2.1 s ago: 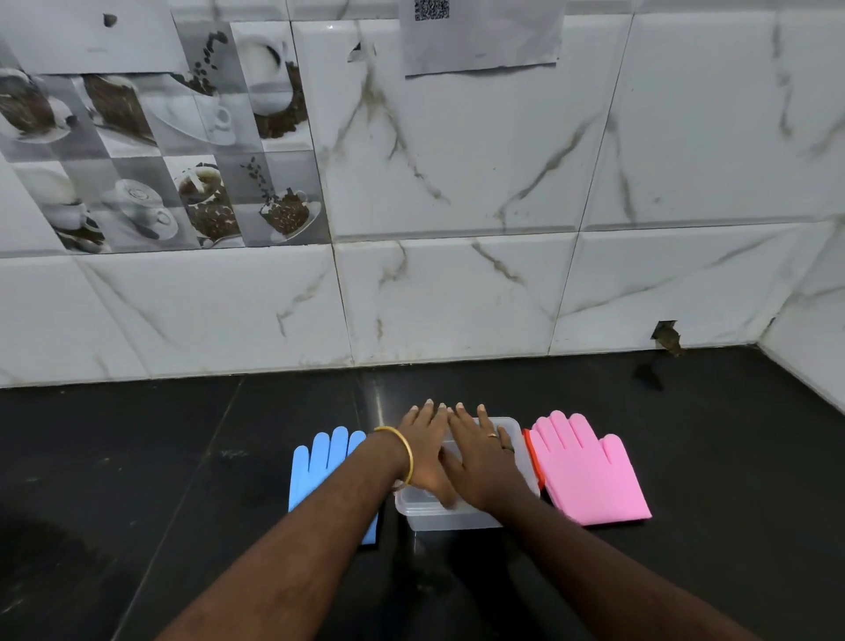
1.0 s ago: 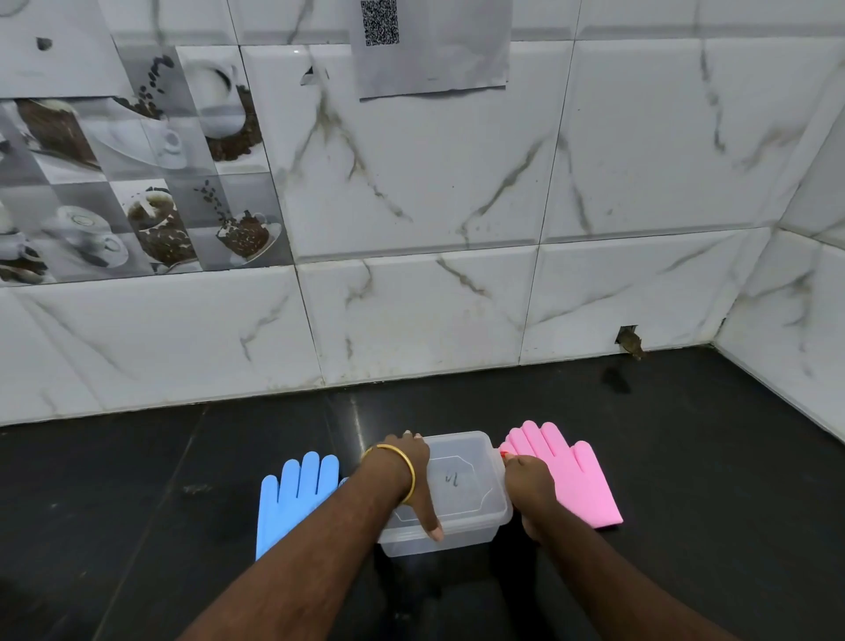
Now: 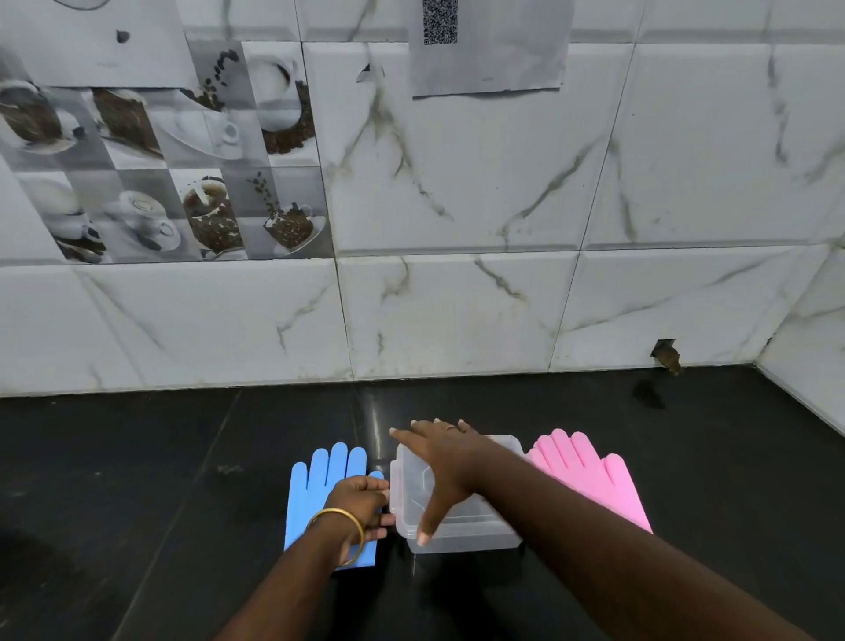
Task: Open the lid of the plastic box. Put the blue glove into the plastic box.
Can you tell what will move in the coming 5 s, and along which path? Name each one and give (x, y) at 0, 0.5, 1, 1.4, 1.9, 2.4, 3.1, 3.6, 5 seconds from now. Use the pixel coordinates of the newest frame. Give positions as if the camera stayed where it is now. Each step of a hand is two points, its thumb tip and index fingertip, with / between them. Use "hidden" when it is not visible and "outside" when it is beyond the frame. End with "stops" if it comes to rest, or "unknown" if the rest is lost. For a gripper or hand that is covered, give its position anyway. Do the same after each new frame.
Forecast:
clear plastic lid: (462, 484) (463, 486) (462, 487) (464, 488) (465, 478) (479, 406) (455, 378) (450, 407) (443, 430)
left hand: (385, 498)/(392, 493) (398, 500)/(399, 493) (403, 498)/(405, 494) (405, 494)/(405, 494) (406, 502)/(403, 500) (367, 454)/(366, 479) (385, 401)/(391, 393) (389, 386)/(396, 420) (328, 506)/(286, 515)
right hand: (421, 532)/(395, 428) (418, 541)/(388, 473) (420, 540)/(390, 473) (422, 544)/(391, 475) (427, 528)/(397, 457) (442, 422)/(437, 330) (512, 361)/(509, 352) (493, 381)/(490, 407) (446, 395)/(466, 386)

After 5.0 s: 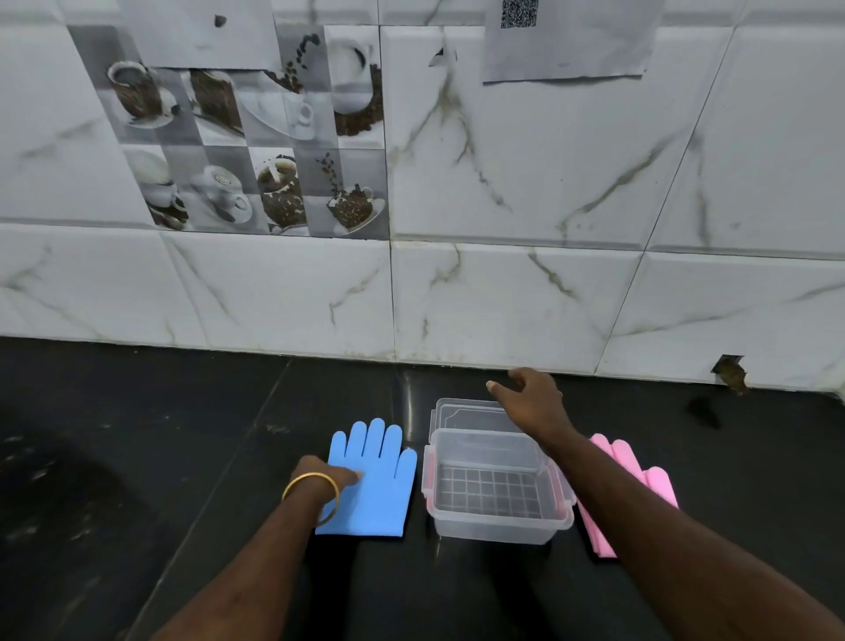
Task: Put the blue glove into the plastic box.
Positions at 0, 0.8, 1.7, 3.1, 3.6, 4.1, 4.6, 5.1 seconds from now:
blue rubber glove: (370, 482) (366, 448) (477, 377) (489, 469) (485, 482) (482, 486) (497, 492) (498, 496)
left hand: (364, 475)/(324, 478) (354, 430)/(354, 431) (437, 415)/(497, 432) (463, 442)/(490, 454) (476, 447)/(491, 465) (477, 443)/(485, 442) (483, 510)/(487, 459) (482, 520)/(485, 466)
right hand: (487, 385)/(507, 379) (415, 435)/(431, 429) (495, 364)/(490, 362) (510, 477)/(511, 461) (496, 498)/(506, 473) (518, 489)/(504, 468) (527, 505)/(500, 460) (514, 494)/(499, 460)

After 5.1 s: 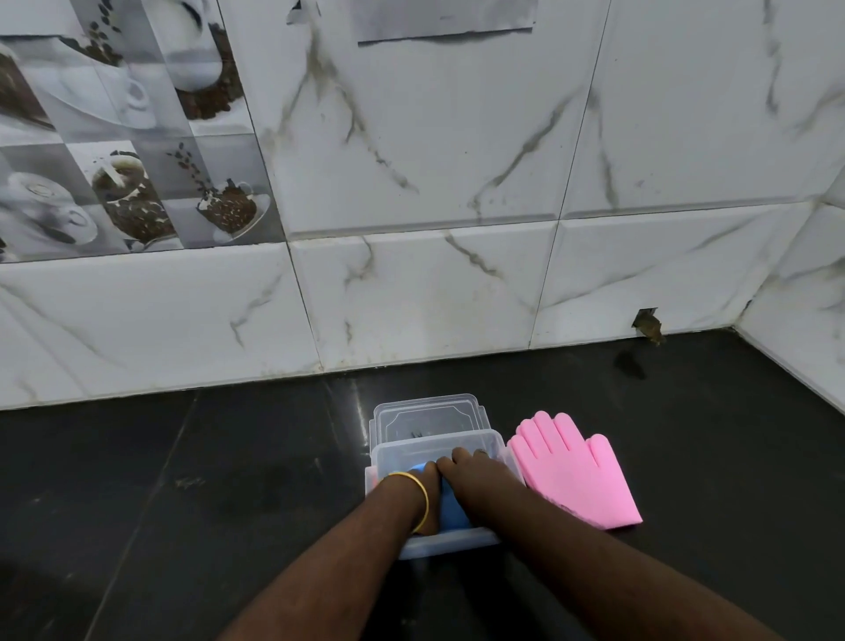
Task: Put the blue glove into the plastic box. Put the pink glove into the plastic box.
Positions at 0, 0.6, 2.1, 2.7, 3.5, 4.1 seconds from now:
blue rubber glove: (450, 502) (452, 504) (454, 534) stops
pink rubber glove: (578, 473) (578, 473) (619, 466) (667, 414) (438, 396) (451, 475)
left hand: (437, 534)/(433, 471) (442, 520)/(437, 463) (614, 459)/(572, 438) (669, 494)/(650, 458) (401, 361)/(452, 351) (404, 433)/(435, 432)
right hand: (467, 496)/(446, 463) (459, 496)/(445, 463) (628, 463)/(592, 482) (623, 432)/(604, 428) (473, 384)/(452, 367) (487, 461)/(494, 445)

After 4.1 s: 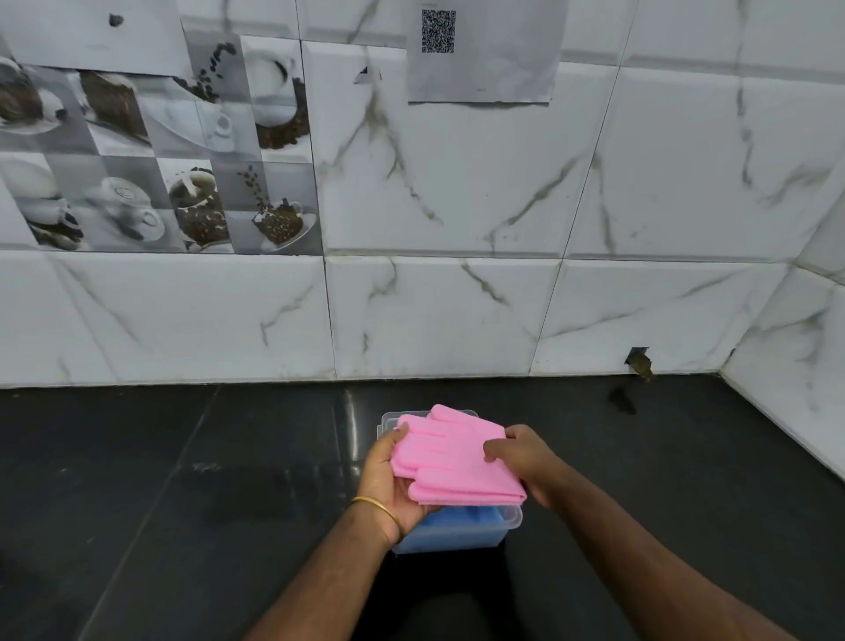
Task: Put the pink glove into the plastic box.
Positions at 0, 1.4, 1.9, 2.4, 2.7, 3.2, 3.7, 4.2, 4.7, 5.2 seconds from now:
clear plastic lid: (393, 422) (393, 422) (393, 422) (393, 422) (393, 422) (393, 422) (393, 422) (393, 422) (393, 422) (431, 429)
pink rubber glove: (456, 459) (447, 481) (465, 488) (460, 492) (454, 496) (452, 495) (449, 497) (446, 499) (449, 487) (449, 487)
left hand: (414, 425)/(440, 429) (422, 472)/(422, 481) (446, 524)/(449, 455) (439, 524)/(443, 458) (439, 525)/(443, 455) (440, 527)/(444, 467) (423, 517)/(438, 451) (418, 522)/(433, 459) (429, 444)/(430, 431) (386, 419)/(369, 444)
right hand: (485, 460)/(492, 448) (473, 487)/(463, 461) (488, 486)/(460, 450) (493, 504)/(459, 460) (479, 484)/(455, 458) (471, 488)/(459, 474) (475, 510)/(449, 451) (468, 499)/(445, 451) (472, 448)/(462, 431) (473, 426)/(492, 433)

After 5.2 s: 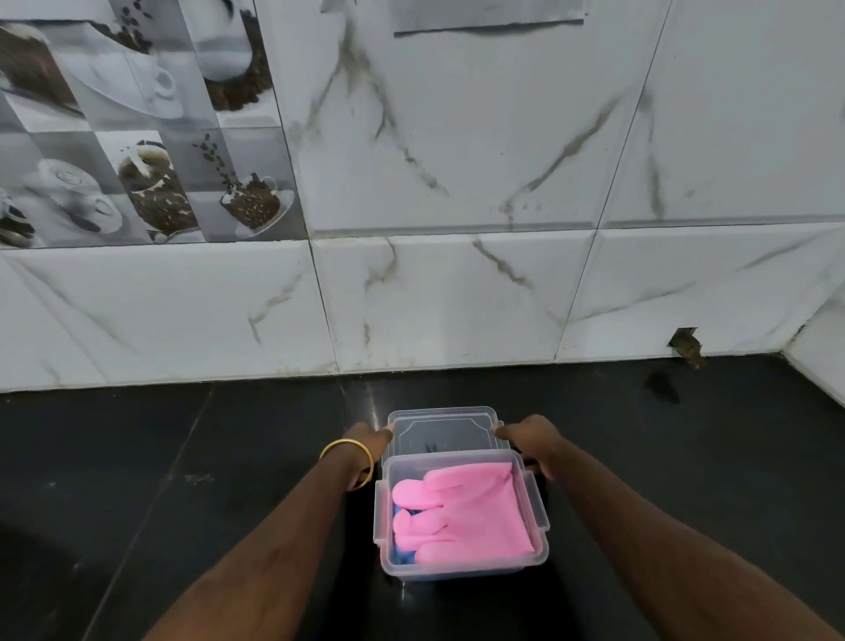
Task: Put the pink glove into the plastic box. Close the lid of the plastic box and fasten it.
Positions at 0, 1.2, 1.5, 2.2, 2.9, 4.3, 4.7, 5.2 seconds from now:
clear plastic lid: (444, 435) (466, 401) (456, 428) (465, 516) (466, 516) (447, 483) stops
clear plastic box with red latches: (459, 519) (459, 519) (459, 519) (459, 519) (459, 519) (459, 519) (450, 499) (447, 499)
left hand: (394, 424)/(377, 450) (397, 392)/(379, 393) (392, 432)/(366, 411) (396, 525)/(397, 523) (440, 517)/(396, 463) (443, 464)/(407, 421) (390, 465)/(399, 484) (392, 473)/(374, 478)
right hand: (492, 433)/(513, 440) (547, 387)/(535, 390) (530, 422)/(538, 416) (534, 507)/(542, 498) (493, 501)/(528, 440) (449, 467)/(466, 458) (415, 451)/(433, 442) (409, 463)/(429, 456)

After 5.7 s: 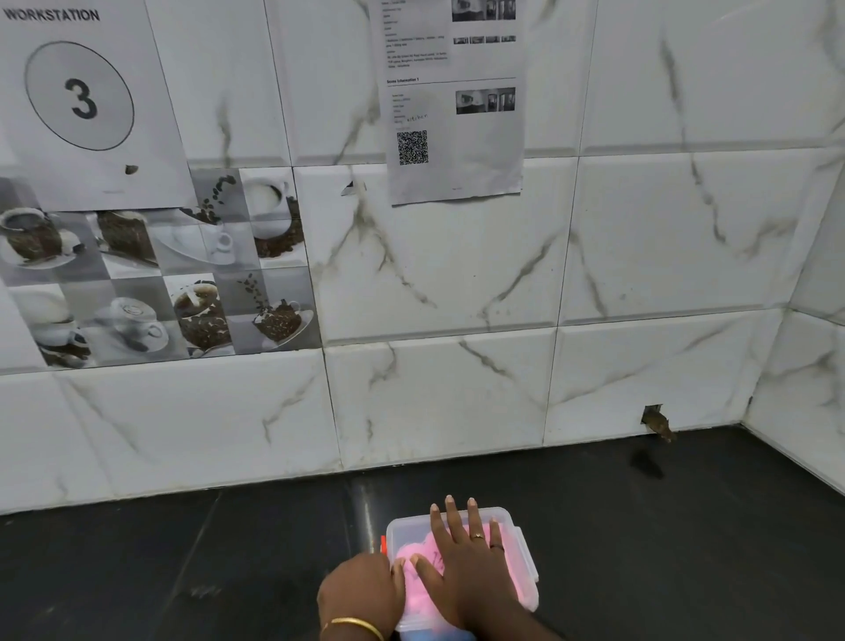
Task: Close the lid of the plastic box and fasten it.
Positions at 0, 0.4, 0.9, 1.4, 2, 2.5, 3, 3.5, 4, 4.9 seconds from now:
clear plastic lid: (457, 567) (457, 567) (453, 567) (460, 566) (457, 566) (455, 567) (455, 566) (455, 564) (445, 516) (434, 460)
clear plastic box with red latches: (457, 588) (457, 589) (453, 588) (461, 585) (460, 585) (459, 586) (458, 582) (457, 581) (447, 536) (437, 482)
left hand: (404, 551)/(382, 569) (403, 554)/(382, 574) (450, 573)/(420, 515) (473, 618)/(430, 528) (474, 620)/(427, 534) (475, 623)/(426, 538) (463, 614)/(417, 524) (422, 612)/(392, 573) (418, 552)/(391, 538) (408, 486)/(387, 481)
right hand: (418, 553)/(436, 551) (417, 552)/(434, 551) (467, 546)/(477, 513) (519, 540)/(505, 581) (514, 546)/(516, 579) (516, 544)/(523, 584) (505, 563)/(531, 538) (491, 608)/(506, 568) (474, 549)/(491, 523) (455, 481)/(473, 464)

